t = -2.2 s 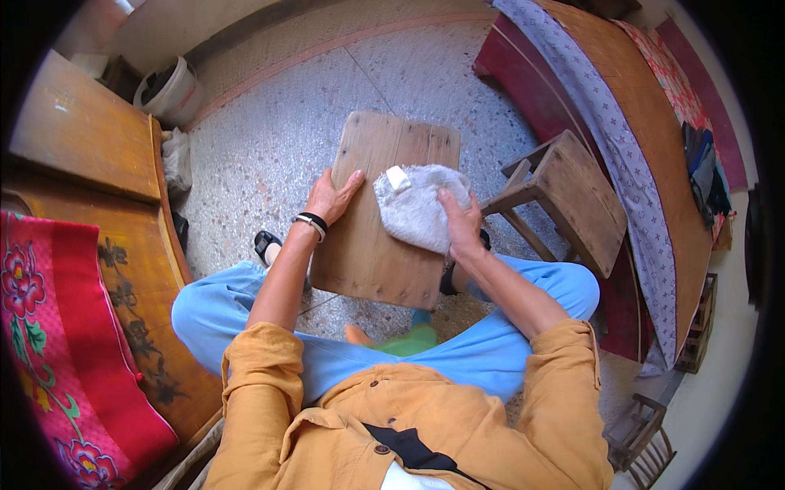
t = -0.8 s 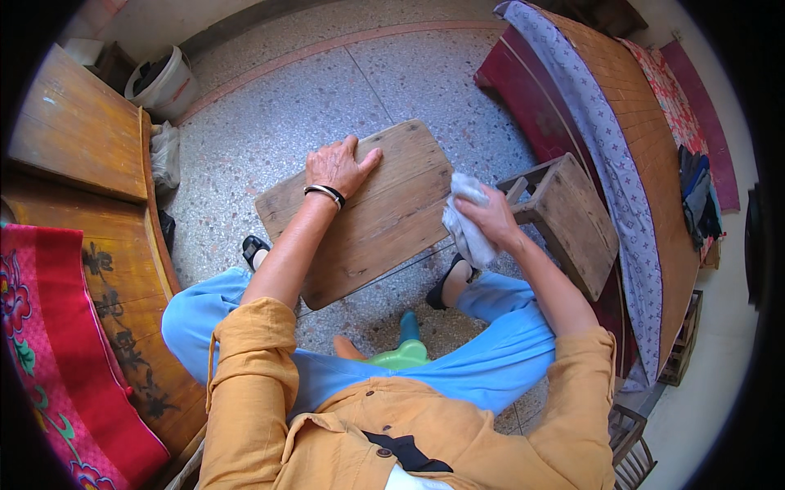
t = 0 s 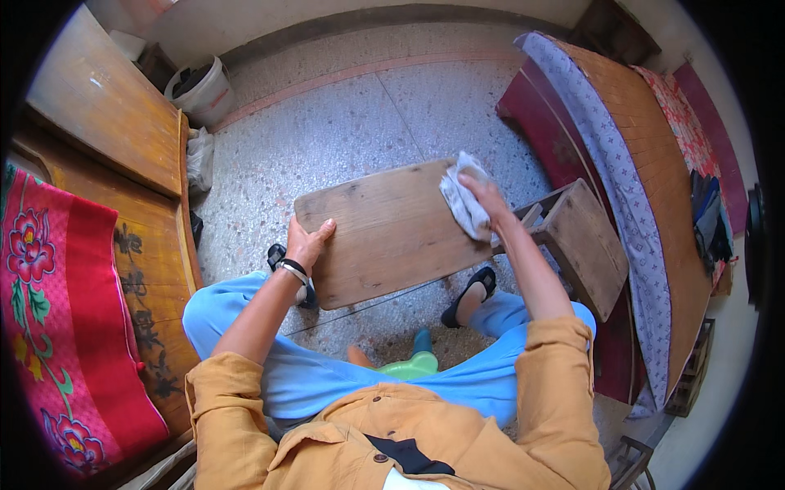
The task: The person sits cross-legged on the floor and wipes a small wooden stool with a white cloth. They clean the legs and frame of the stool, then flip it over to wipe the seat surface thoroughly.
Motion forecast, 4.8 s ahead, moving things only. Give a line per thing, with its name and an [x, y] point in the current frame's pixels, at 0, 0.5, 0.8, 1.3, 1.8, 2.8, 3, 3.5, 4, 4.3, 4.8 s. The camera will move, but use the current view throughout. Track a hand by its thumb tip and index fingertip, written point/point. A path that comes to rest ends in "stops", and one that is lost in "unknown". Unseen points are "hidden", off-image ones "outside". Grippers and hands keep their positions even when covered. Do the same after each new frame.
white cloth: [465, 196] [455, 290] [488, 239] [420, 188] [468, 224] [453, 194] [414, 195] [329, 260] [351, 191] [328, 309] [347, 213]
left hand: [334, 220]/[315, 207] [378, 163]/[357, 144] [384, 182]/[365, 153] [370, 178]/[355, 151] [355, 211]/[320, 181] [368, 191]/[339, 163] [391, 201]/[371, 158] [325, 250]/[323, 218] [352, 177]/[335, 149] [333, 298]/[311, 259] [350, 195]/[329, 167]
right hand: [460, 178]/[455, 177] [468, 275]/[471, 265] [482, 230]/[486, 221] [399, 179]/[403, 175] [443, 216]/[443, 214] [445, 168]/[463, 162] [449, 175]/[430, 167] [410, 209]/[431, 185] stops

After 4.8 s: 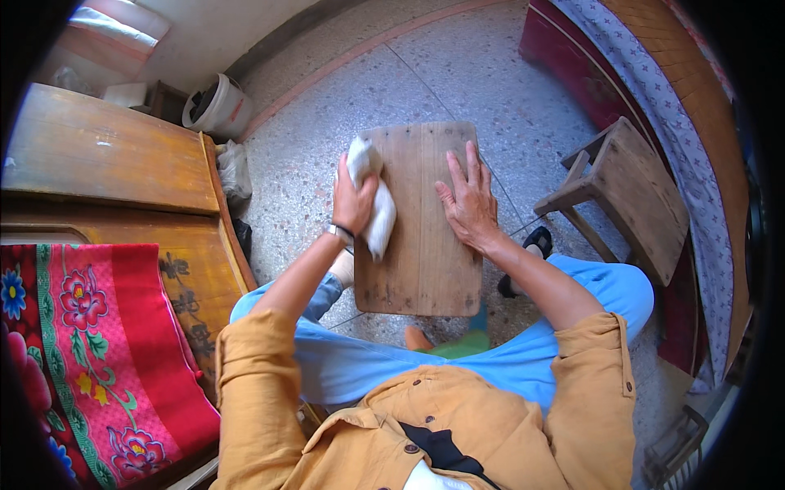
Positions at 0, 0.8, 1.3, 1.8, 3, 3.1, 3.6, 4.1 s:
white cloth: [373, 197] [371, 202] [367, 197] [365, 300] [415, 209] [439, 217] [450, 211] [468, 243]
left hand: [371, 178]/[344, 154] [375, 186]/[348, 161] [374, 175]/[349, 151] [377, 289]/[350, 248] [417, 245]/[407, 199] [428, 203]/[426, 177] [392, 207]/[362, 169] [401, 174]/[369, 145]
right hand: [438, 187]/[452, 155] [437, 185]/[450, 155] [437, 184]/[448, 155] [437, 184]/[450, 155] [460, 181]/[466, 153] [460, 189]/[454, 166] [433, 203]/[449, 168] [470, 227]/[480, 198]

